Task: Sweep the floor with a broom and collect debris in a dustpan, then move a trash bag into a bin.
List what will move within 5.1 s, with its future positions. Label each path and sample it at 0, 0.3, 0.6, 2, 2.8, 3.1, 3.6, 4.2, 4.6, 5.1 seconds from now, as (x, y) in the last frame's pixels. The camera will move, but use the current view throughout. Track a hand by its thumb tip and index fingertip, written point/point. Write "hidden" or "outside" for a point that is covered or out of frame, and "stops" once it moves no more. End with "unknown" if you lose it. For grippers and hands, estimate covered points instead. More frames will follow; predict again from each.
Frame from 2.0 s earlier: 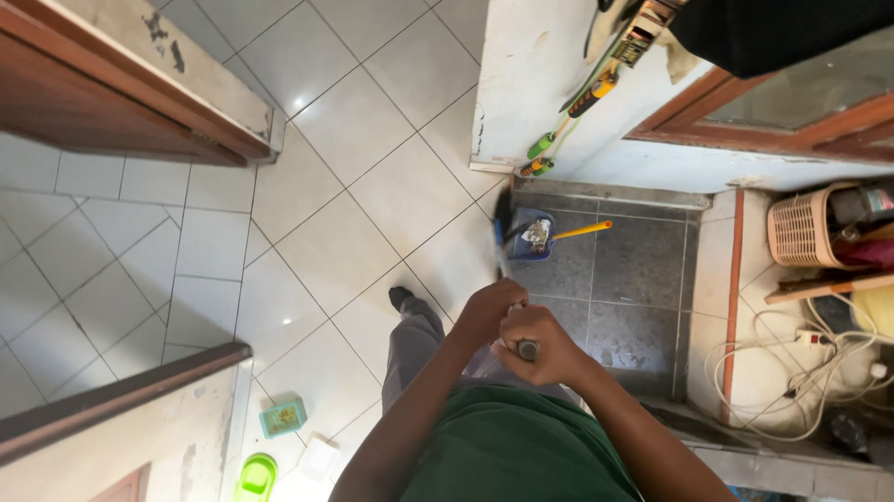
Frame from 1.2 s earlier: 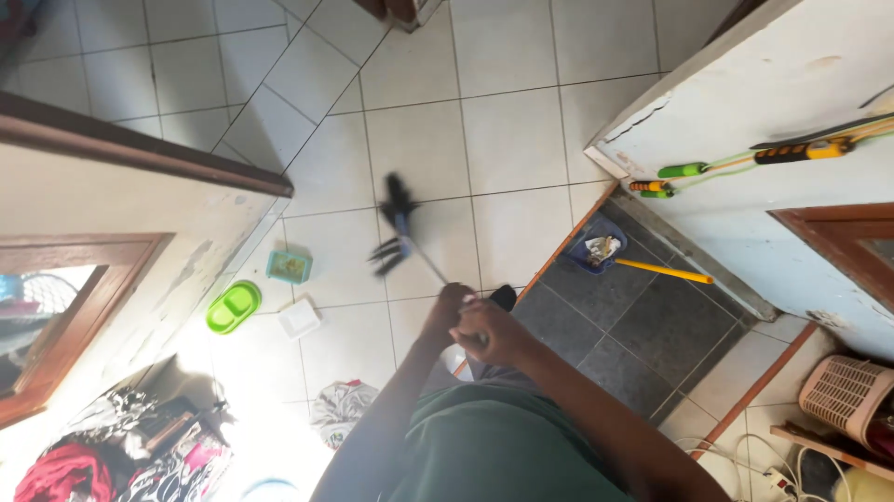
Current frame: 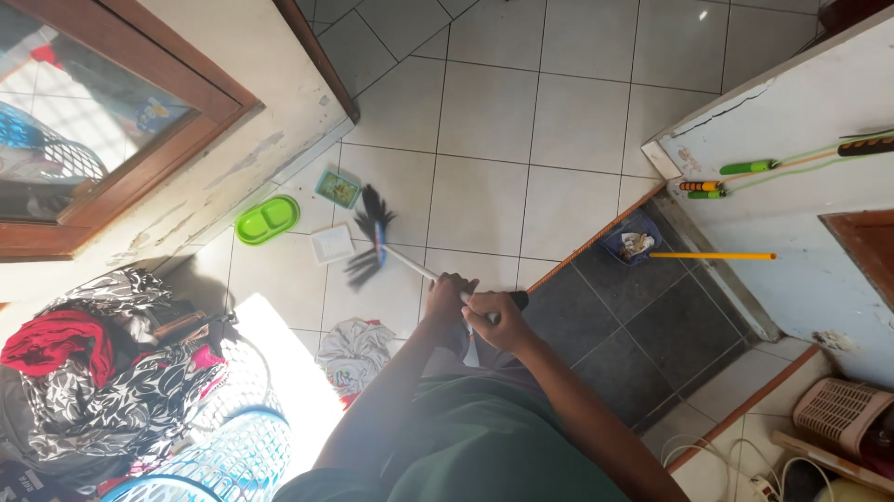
broom with black bristles: (397, 257) (482, 261) (558, 264) (710, 230) (483, 246) (376, 322) (195, 423) (251, 385) (299, 366) (232, 432)
left hand: (475, 283)/(466, 292) (537, 307)/(526, 309) (546, 318)/(540, 306) (683, 286)/(682, 282) (565, 249)/(554, 243) (461, 293)/(459, 277) (298, 359)/(289, 369) (355, 365)/(342, 353) (385, 340)/(374, 324) (326, 385)/(310, 376)
right hand: (465, 311)/(486, 320) (500, 333)/(519, 343) (498, 336)/(512, 342) (701, 280)/(722, 294) (566, 255)/(598, 267) (451, 307)/(486, 306) (254, 425)/(286, 416) (338, 384)/(345, 384) (366, 350)/(382, 358) (303, 407)/(328, 405)

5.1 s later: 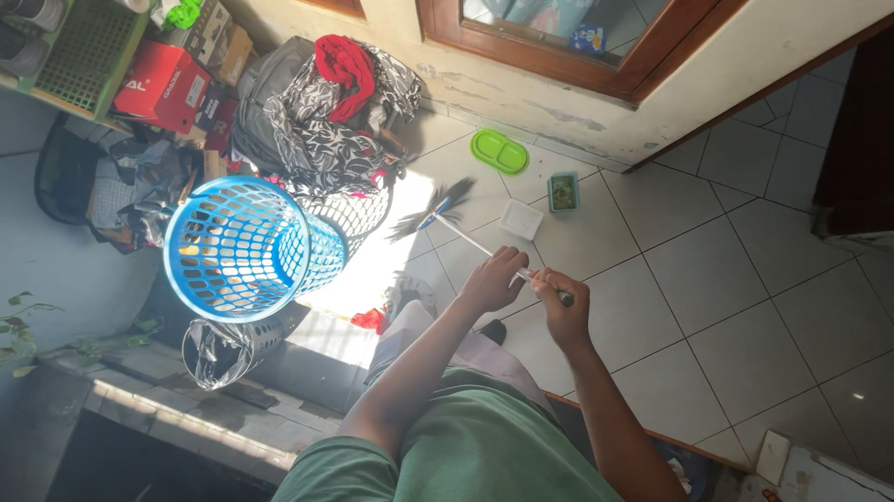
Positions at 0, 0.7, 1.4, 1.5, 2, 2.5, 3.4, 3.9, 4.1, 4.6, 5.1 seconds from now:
broom with black bristles: (461, 234) (379, 230) (485, 270) (472, 252) (416, 184) (514, 253) (427, 132) (490, 171) (495, 190) (462, 159) (460, 131)
white square plastic tray: (521, 219) (521, 219) (521, 219) (521, 219) (521, 219) (580, 228) (645, 238) stops
green double pet bowl: (499, 151) (499, 151) (499, 151) (499, 151) (499, 151) (499, 151) (499, 151) (545, 137) (553, 140) (516, 138) (516, 138)
left hand: (521, 282)/(524, 265) (429, 284)/(431, 273) (505, 325)/(505, 313) (496, 316)/(495, 303) (450, 252)/(442, 250) (518, 318)/(518, 312) (455, 185)/(444, 185) (509, 243)/(494, 244) (515, 260)/(496, 260) (485, 236)/(462, 232) (463, 195)/(455, 192)
right hand: (538, 281)/(555, 300) (417, 281)/(418, 287) (489, 304)/(496, 325) (472, 297)/(486, 319) (425, 260)/(432, 273) (507, 300)/(513, 320) (427, 184)/(432, 196) (488, 233)/(487, 245) (493, 248)/(491, 264) (442, 209)/(440, 231) (422, 190)/(429, 202)

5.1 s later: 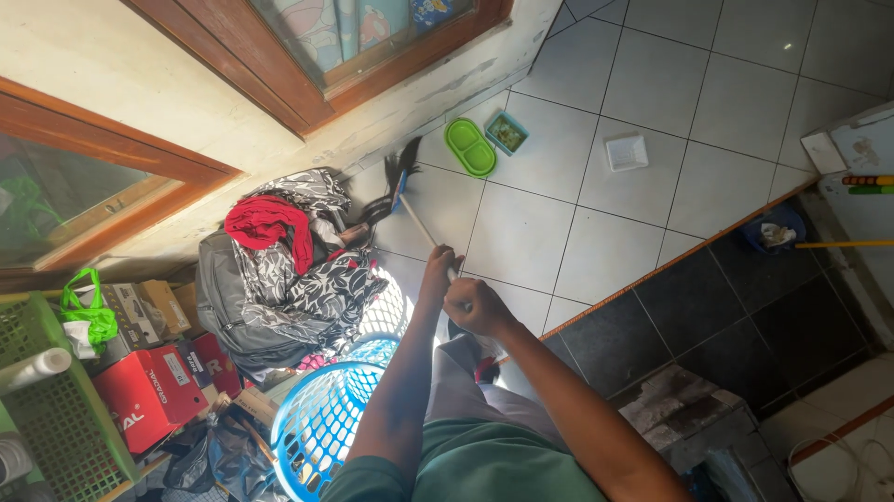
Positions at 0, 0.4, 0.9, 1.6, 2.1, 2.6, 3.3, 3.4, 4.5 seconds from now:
broom with black bristles: (416, 220) (500, 258) (522, 289) (384, 276) (469, 339) (409, 414) (500, 412) (550, 413) (629, 404)
left hand: (460, 259)/(452, 262) (557, 303)/(546, 308) (584, 318)/(562, 324) (453, 317)/(437, 313) (535, 359)/(535, 343) (527, 426)/(508, 425) (581, 432)/(562, 435) (623, 431)/(602, 432) (686, 400)/(672, 415)
right hand: (446, 301)/(461, 305) (544, 328)/(561, 339) (563, 338)/(585, 361) (437, 356)/(454, 359) (519, 391)/(549, 406) (533, 489)/outside outside outside (747, 481)/(763, 492)

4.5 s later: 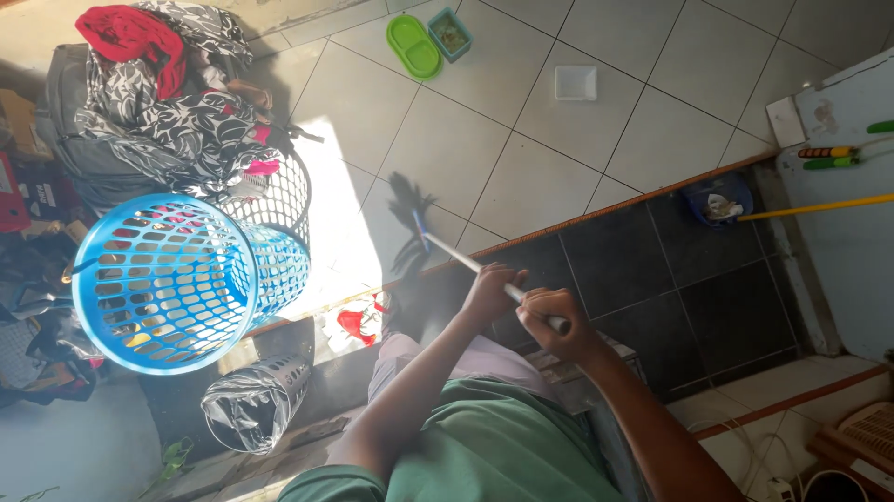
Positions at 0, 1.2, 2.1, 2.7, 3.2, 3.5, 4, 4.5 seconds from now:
broom with black bristles: (451, 251) (366, 242) (465, 161) (501, 141) (655, 141) (637, 57) (586, 85) (627, 132)
white square plastic tray: (576, 82) (576, 82) (576, 82) (576, 82) (731, 19) outside (678, 91) (678, 91)
left hand: (525, 274)/(510, 288) (441, 277)/(445, 263) (541, 217)/(512, 213) (554, 182)/(535, 193) (699, 205)/(674, 214) (704, 132)/(668, 129) (636, 155)/(624, 145) (709, 186)/(686, 201)
right hand: (518, 316)/(532, 329) (430, 292)/(445, 296) (516, 247)/(548, 258) (567, 199)/(585, 214) (735, 195)/(740, 225) (749, 128)/(732, 154) (665, 140)/(656, 151) (757, 181)/(759, 215)

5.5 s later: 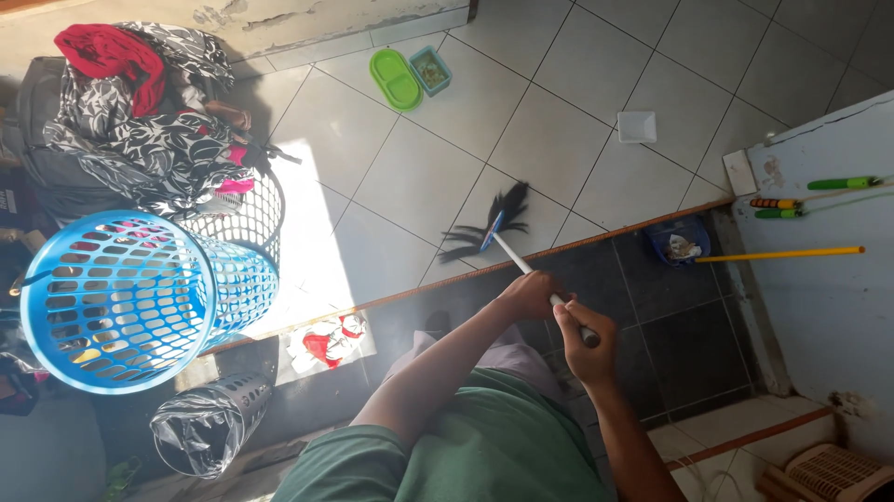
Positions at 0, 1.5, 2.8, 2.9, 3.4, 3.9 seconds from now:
broom with black bristles: (510, 252) (660, 235) (739, 234) (764, 243) (840, 234) (735, 239)
left hand: (573, 303)/(558, 304) (720, 267)/(704, 272) (765, 302)/(747, 303) (789, 311)/(765, 311) (853, 343)/(818, 326) (729, 308)/(726, 302)
right hand: (559, 305)/(568, 333) (731, 295)/(754, 312) (788, 319)/(819, 337) (802, 322)/(832, 342) outside (790, 325)/(807, 347)

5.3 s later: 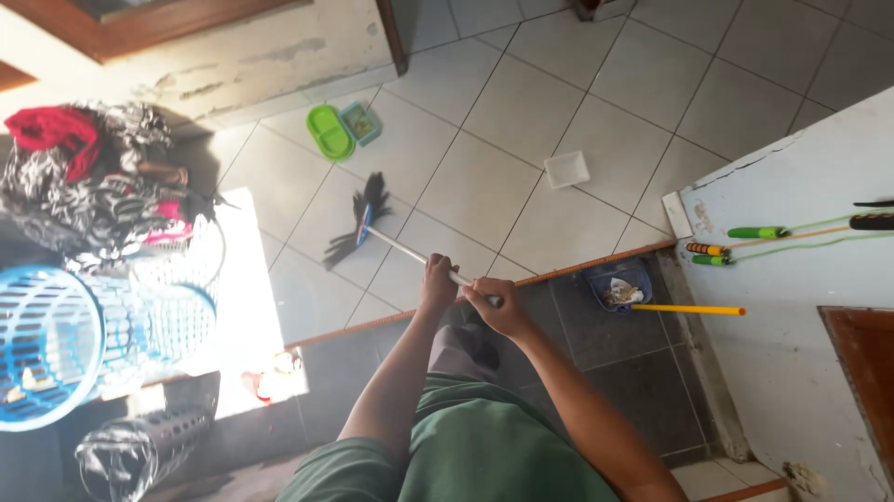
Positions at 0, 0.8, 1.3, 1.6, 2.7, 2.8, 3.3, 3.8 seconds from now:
broom with black bristles: (394, 243) (530, 248) (538, 170) (566, 181) (675, 223) (677, 222) (685, 264) (619, 212)
white square plastic tray: (566, 170) (566, 170) (566, 170) (588, 163) (718, 245) (713, 253) (723, 262) (727, 263)
left hand: (457, 267)/(452, 267) (587, 286)/(569, 291) (557, 232)/(552, 230) (576, 252)/(572, 250) (669, 301)/(647, 297) (670, 295)/(649, 290) (673, 333)/(649, 320) (648, 216)/(639, 216)
right hand: (466, 288)/(479, 302) (573, 296)/(590, 325) (553, 238)/(561, 260) (592, 258)/(601, 283) (689, 305)/(685, 337) (675, 301)/(672, 326) (676, 331)/(675, 356) (733, 348)/(748, 347)

